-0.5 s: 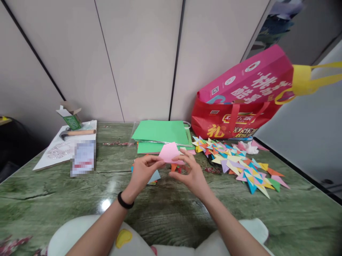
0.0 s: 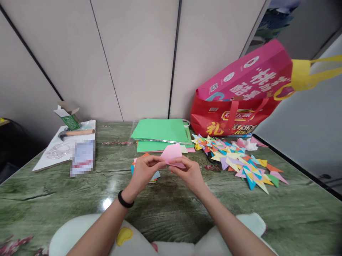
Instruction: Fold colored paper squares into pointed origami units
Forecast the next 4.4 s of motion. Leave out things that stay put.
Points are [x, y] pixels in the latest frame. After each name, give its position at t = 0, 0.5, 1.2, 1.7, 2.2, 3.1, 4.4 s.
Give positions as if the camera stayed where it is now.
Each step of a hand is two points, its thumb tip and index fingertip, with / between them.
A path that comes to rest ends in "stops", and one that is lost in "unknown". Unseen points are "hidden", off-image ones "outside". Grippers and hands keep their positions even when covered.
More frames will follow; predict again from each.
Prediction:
left hand: [168, 164]/[167, 162] [166, 163]/[165, 160] [167, 165]/[166, 163] [167, 165]/[166, 163] [167, 164]/[166, 160] [167, 161]/[165, 158] [167, 161]/[164, 153]
right hand: [170, 168]/[169, 164] [172, 165]/[172, 164] [170, 166]/[171, 166] [170, 167]/[170, 167] [171, 164]/[172, 166] [172, 163]/[174, 165] [175, 161]/[182, 158]

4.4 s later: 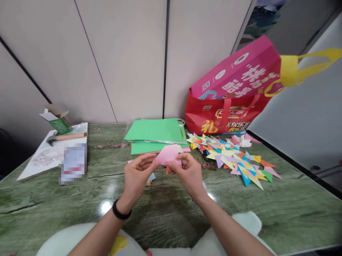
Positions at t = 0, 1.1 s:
right hand: [169, 163]/[176, 159] [166, 166]/[168, 160]

